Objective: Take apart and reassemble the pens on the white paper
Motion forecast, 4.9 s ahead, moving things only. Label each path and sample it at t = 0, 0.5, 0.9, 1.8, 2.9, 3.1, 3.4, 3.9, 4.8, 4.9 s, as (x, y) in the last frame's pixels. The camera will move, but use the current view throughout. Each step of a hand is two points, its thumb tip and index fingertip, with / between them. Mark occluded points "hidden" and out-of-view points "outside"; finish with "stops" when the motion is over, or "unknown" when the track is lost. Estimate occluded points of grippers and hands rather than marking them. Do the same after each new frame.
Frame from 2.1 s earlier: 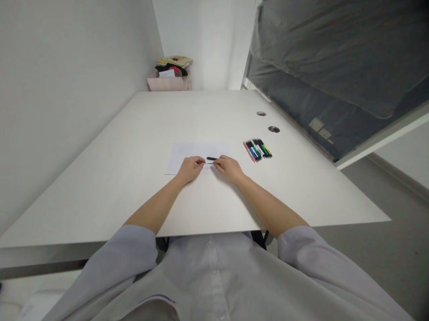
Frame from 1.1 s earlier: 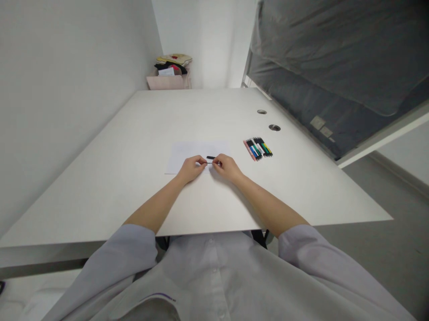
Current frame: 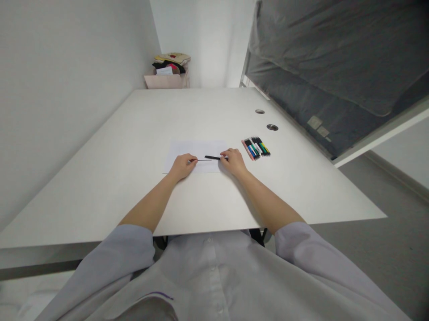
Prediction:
right hand: (222, 157)/(219, 156) (218, 158)/(215, 158) (225, 157)/(221, 157) (224, 157)/(220, 157) (214, 162)/(212, 162) (214, 162)/(211, 162) (213, 163)/(209, 163) (212, 162)/(209, 162) (211, 160)/(209, 157) (211, 160)/(209, 158)

